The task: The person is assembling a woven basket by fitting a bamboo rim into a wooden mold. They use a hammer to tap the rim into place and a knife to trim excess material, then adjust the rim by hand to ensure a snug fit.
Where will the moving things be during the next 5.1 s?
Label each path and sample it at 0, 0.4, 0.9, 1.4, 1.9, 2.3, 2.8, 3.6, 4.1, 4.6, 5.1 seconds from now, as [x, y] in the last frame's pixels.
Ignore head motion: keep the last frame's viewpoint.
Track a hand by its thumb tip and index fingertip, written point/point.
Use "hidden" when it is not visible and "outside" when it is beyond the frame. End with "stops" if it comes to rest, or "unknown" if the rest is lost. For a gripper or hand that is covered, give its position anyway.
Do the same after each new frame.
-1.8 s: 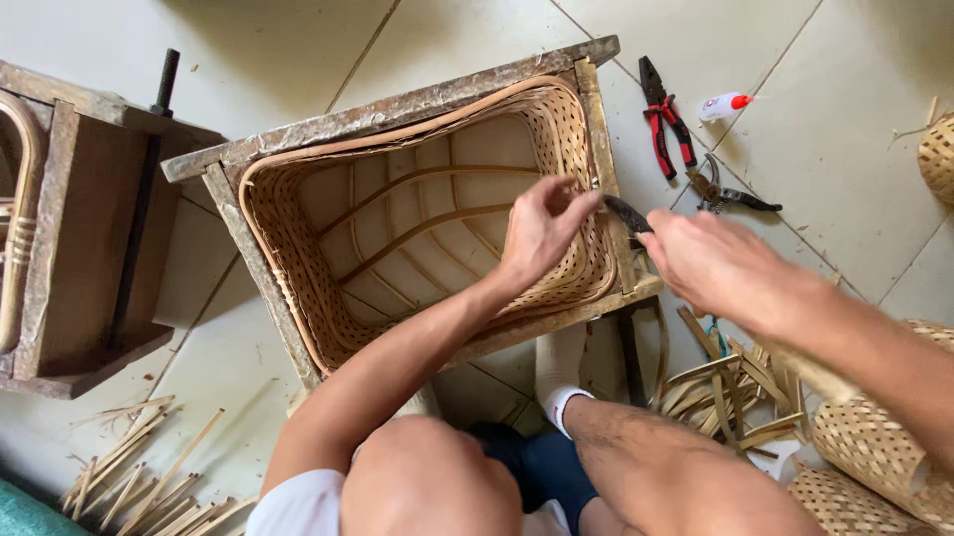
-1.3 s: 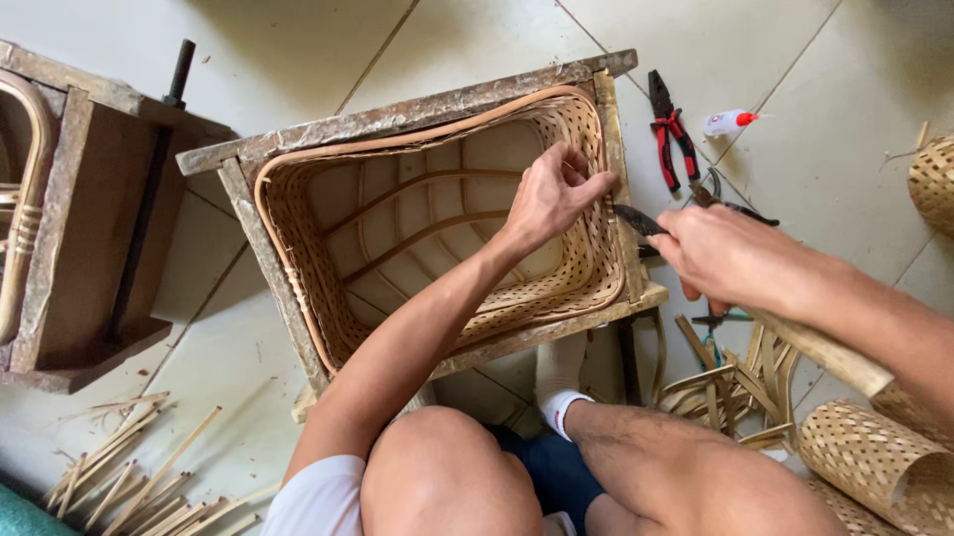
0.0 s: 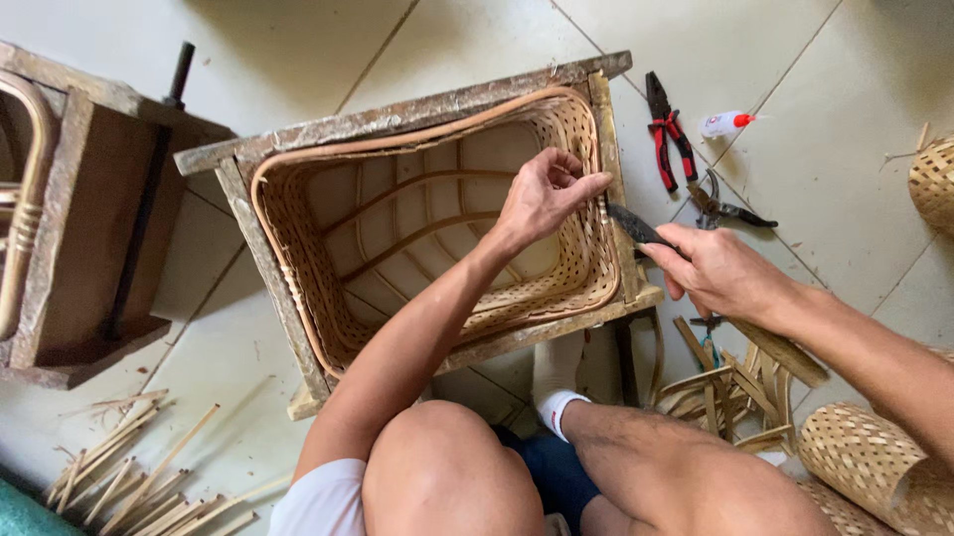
wooden mold holding a woven basket with bamboo rim: [432, 235] [432, 235] [432, 235] [432, 235] [432, 235] [432, 235] [428, 227] [421, 231] [416, 226] [415, 230] [409, 231]
knife with dark blade and wooden handle: [715, 295] [697, 308] [687, 342] [691, 342] [669, 301] [656, 278] [645, 258] stops
left hand: [602, 176]/[574, 171] [597, 179]/[574, 170] [527, 108]/[569, 72] [509, 106]/[561, 72] [505, 197]/[519, 147] [447, 372]/[426, 327] [547, 341]/[527, 291] [570, 300]/[546, 301] [574, 299]/[562, 294] [567, 295]/[592, 271] [566, 288]/[583, 277]
right hand: [645, 252]/[666, 270] [641, 257]/[652, 272] [637, 260]/[656, 262] [658, 283]/[661, 265] [695, 260]/[707, 251] [642, 194]/[640, 165] [590, 160]/[599, 131] [581, 171]/[591, 135] [582, 169]/[591, 135] [590, 177]/[590, 143] [581, 183]/[585, 154]

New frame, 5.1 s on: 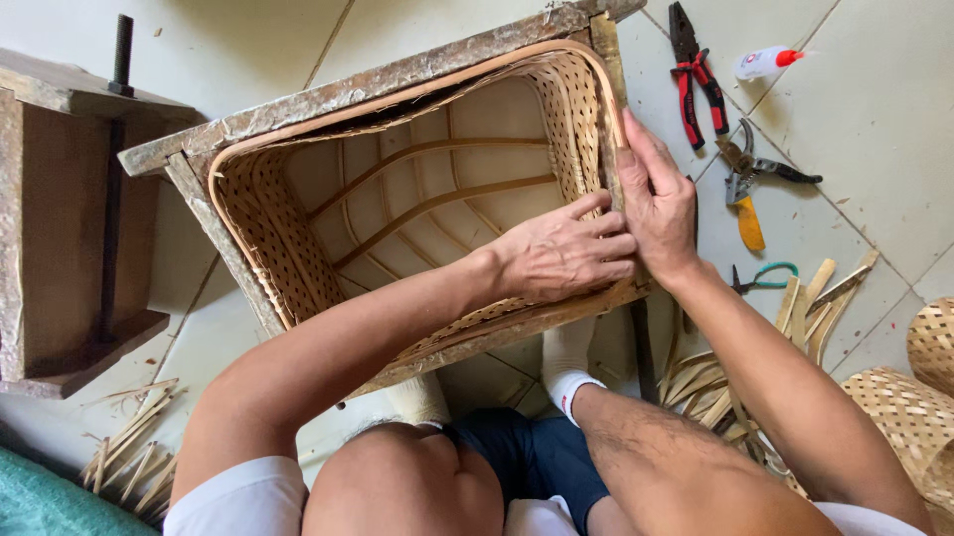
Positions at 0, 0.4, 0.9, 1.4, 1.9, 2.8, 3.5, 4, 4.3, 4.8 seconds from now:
left hand: [597, 279]/[619, 266] [597, 282]/[615, 267] [593, 291]/[611, 275] [594, 290]/[619, 274] [603, 301]/[616, 270] [579, 305]/[578, 271] [573, 274]/[554, 278] [593, 314]/[576, 278] [588, 305]/[580, 281] [581, 249]/[592, 216]

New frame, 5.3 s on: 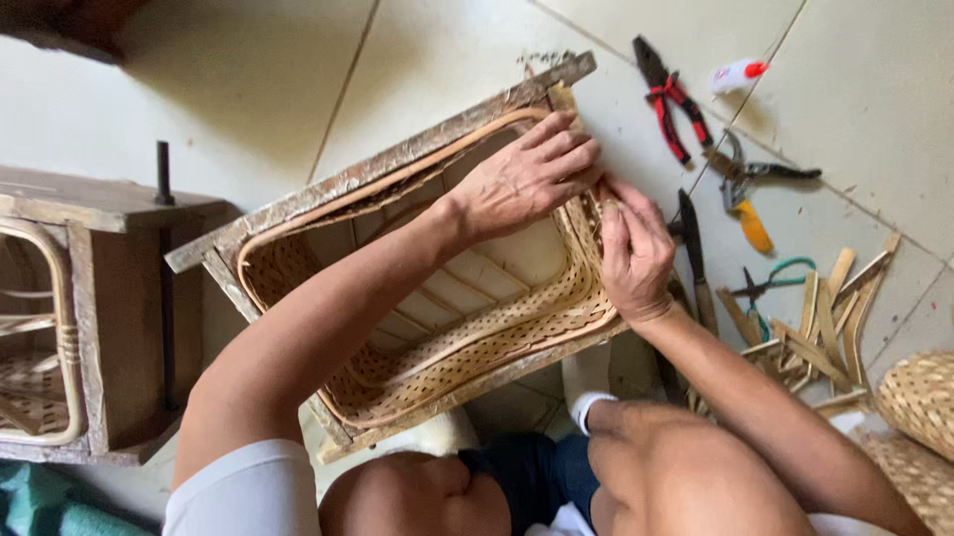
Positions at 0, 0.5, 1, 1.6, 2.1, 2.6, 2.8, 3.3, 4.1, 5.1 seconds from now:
wooden mold holding a woven basket with bamboo rim: [429, 265] [414, 261] [418, 252] [414, 267] [410, 253] [415, 260] [415, 264] [413, 253] [404, 257] [391, 257]
left hand: [559, 181]/[600, 168] [547, 199]/[573, 197] [572, 347]/[552, 267] [569, 351]/[546, 314] [565, 344]/[539, 332] [564, 335]/[545, 330] [569, 334]/[551, 328] [541, 266]/[564, 225] [550, 214]/[565, 206] [566, 228]/[568, 195]
right hand: [612, 206]/[607, 188] [636, 184]/[613, 178] [593, 179]/[591, 162] [585, 177]/[588, 167] [589, 181]/[591, 167] [590, 175]/[591, 161] [582, 171]/[582, 150] [588, 176]/[592, 156] [587, 171]/[586, 164] [590, 217]/[598, 185]

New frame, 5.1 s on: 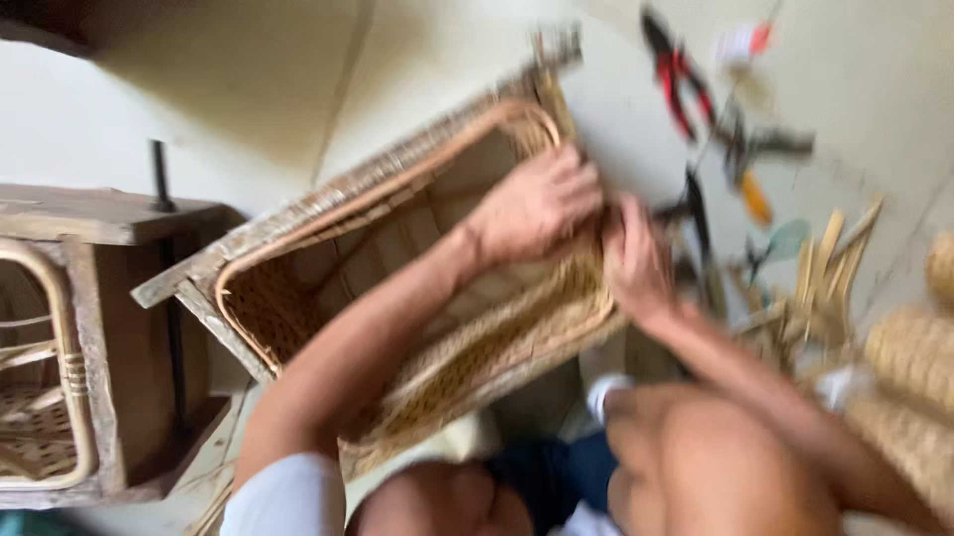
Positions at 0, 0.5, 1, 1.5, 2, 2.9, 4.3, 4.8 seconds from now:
wooden mold holding a woven basket with bamboo rim: [417, 271] [429, 279] [453, 292] [449, 277] [460, 283] [467, 234] [460, 271] [459, 263]
left hand: [601, 225]/[602, 191] [592, 238]/[595, 220] [508, 142]/[531, 83] [483, 148]/[523, 86] [504, 146]/[503, 82] [387, 209]/[317, 158] [462, 141]/[466, 124] [459, 141]/[465, 126]
right hand: [620, 208]/[625, 174] [613, 203]/[612, 172] [566, 198]/[599, 138] [562, 166]/[571, 93] [561, 157]/[570, 93] [558, 120]/[570, 75] [560, 129]/[563, 94] [567, 122]/[565, 99]

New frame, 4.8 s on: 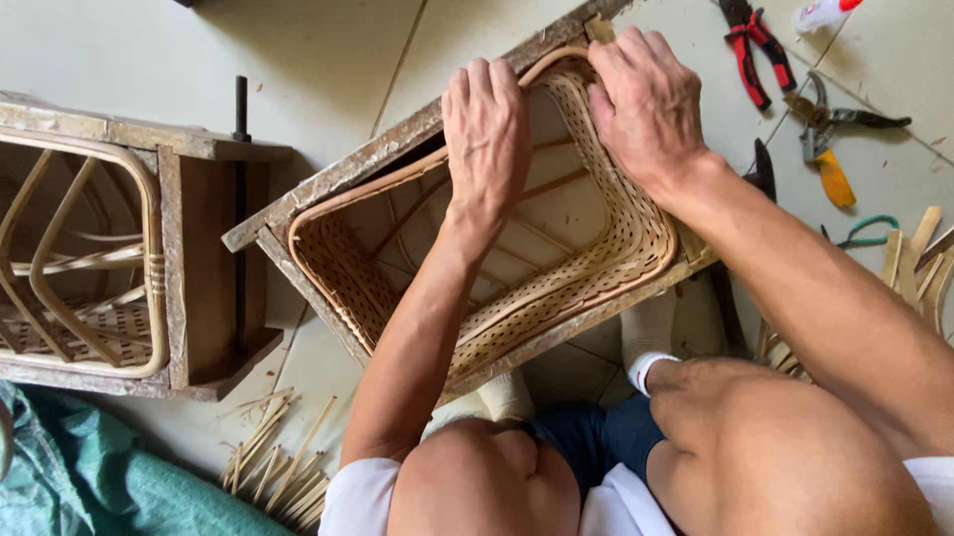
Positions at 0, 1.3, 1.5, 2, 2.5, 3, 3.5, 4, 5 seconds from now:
wooden mold holding a woven basket with bamboo rim: [480, 223] [499, 241] [493, 236] [490, 216] [491, 207] [486, 193] [483, 213] [488, 223] [466, 209]
large hammer with dark handle: [729, 313] [750, 358] [736, 324] [833, 175] [783, 114] [768, 116] [793, 126] [842, 301] [771, 334]
left hand: [492, 103]/[499, 87] [655, 224]/[663, 177] [653, 219]/[655, 168] [660, 201]/[659, 149] [659, 191]/[658, 139] [657, 196]/[655, 143] [659, 195]/[657, 139] [449, 180]/[369, 112] [456, 139]/[393, 112]
right hand: [601, 88]/[599, 62] [728, 320]/[753, 296] [706, 311]/[722, 300] [804, 115]/[751, 136] [703, 50]/[669, 70] [679, 53]/[679, 95] [693, 69]/[689, 110] [781, 268]/[768, 284] [734, 307]/[739, 307]

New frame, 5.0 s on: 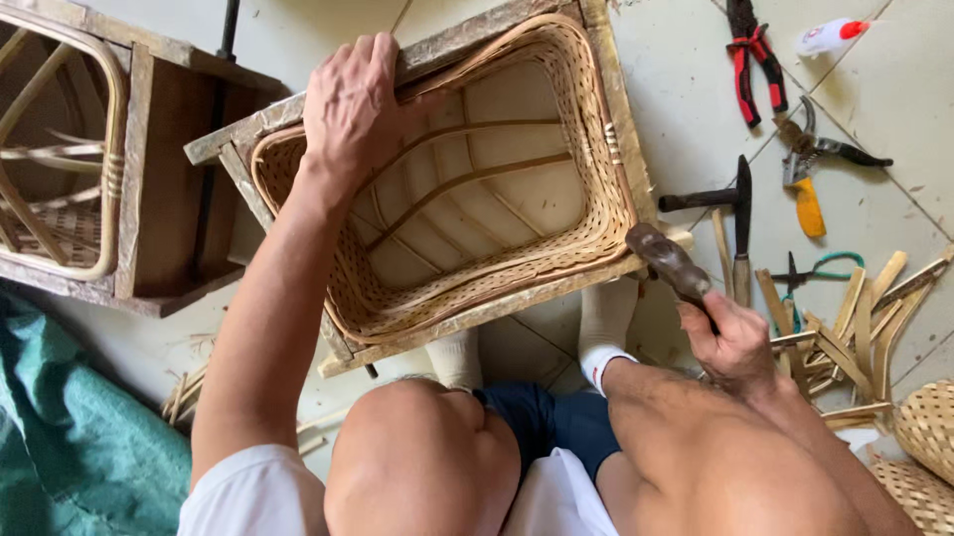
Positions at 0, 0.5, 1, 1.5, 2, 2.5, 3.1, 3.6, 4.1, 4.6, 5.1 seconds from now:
wooden mold holding a woven basket with bamboo rim: [444, 179] [452, 182] [444, 189] [468, 178] [464, 177] [516, 72] [514, 57] [514, 69] [514, 80] [498, 95] [488, 101]
large hammer with dark handle: [708, 316] [738, 343] [692, 346] [692, 335] stops
left hand: [442, 106]/[384, 68] [413, 99]/[373, 63] [425, 121]/[356, 23] [342, 289]/[282, 266] [342, 271]/[319, 251] [422, 184]/[340, 149] [379, 184]/[350, 209] [422, 196]/[380, 156] [441, 232]/[359, 186] [428, 248]/[399, 198] [426, 243]/[401, 198]
right hand: [694, 312]/[699, 313] [715, 348]/[720, 352] [717, 334]/[734, 329] [697, 297]/[728, 280] [663, 293]/[712, 240] [692, 153]/[698, 154] outside [626, 101]/[648, 85] [612, 96]/[637, 66] [693, 215]/[656, 220] [774, 253]/[785, 246]

